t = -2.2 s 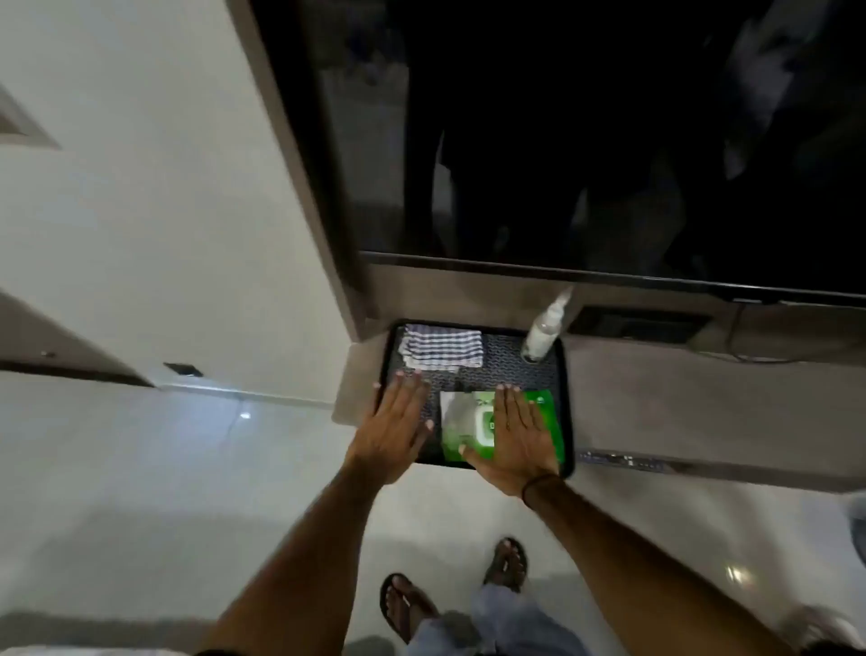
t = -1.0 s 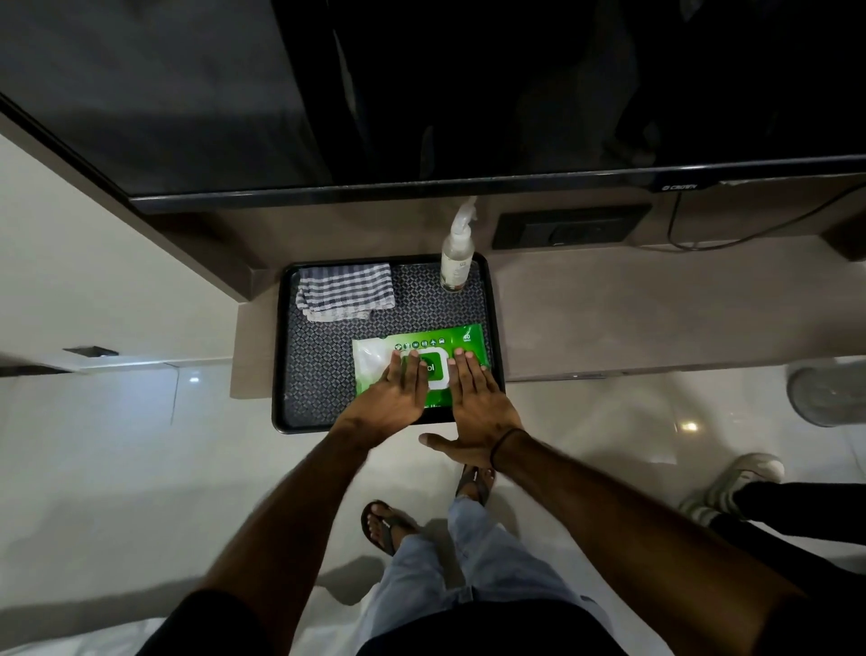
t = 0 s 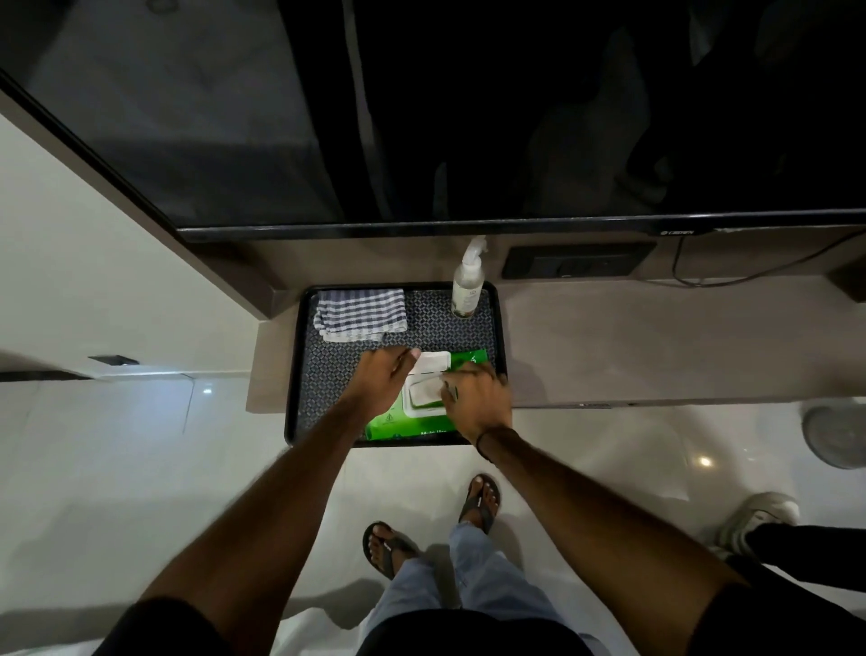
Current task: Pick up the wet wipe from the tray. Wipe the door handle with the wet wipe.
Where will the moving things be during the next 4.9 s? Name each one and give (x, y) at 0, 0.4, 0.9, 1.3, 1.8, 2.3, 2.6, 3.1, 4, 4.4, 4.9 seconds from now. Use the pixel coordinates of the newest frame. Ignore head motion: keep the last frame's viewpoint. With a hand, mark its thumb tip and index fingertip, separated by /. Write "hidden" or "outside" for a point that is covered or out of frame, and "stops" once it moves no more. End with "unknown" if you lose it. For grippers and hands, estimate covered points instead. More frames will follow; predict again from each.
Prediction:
white wet wipe: (428, 392) (425, 393) (424, 395) (326, 379) outside outside outside outside outside outside outside
left hand: (413, 351)/(400, 374) (414, 352)/(405, 374) (398, 340)/(408, 360) (325, 385)/(328, 375) outside outside outside outside outside outside outside
right hand: (446, 390)/(444, 380) (448, 394)/(438, 377) (437, 404)/(442, 402) (342, 387)/(341, 373) outside outside outside outside outside outside outside

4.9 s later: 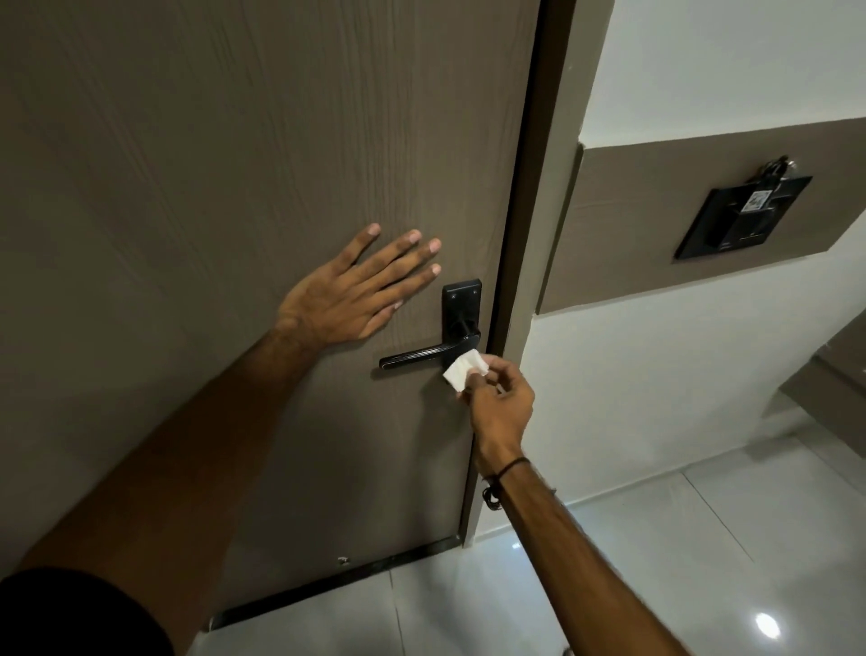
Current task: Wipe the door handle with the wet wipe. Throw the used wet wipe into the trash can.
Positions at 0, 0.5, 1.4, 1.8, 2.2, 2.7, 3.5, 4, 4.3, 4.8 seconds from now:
white wet wipe: (464, 368) (483, 350) (468, 349) (363, 383) (430, 409) (494, 472) (678, 473) outside outside outside
left hand: (404, 303)/(438, 262) (402, 298)/(436, 259) (403, 303)/(437, 263) (401, 298)/(434, 257) (393, 344)/(387, 318) (479, 479)/(489, 463) (675, 476)/(679, 465) outside outside outside
right hand: (471, 376)/(480, 362) (474, 362)/(489, 346) (467, 355)/(478, 348) (369, 392)/(368, 383) (436, 422)/(436, 413) (492, 495)/(501, 466) (694, 478)/(682, 472) outside outside outside

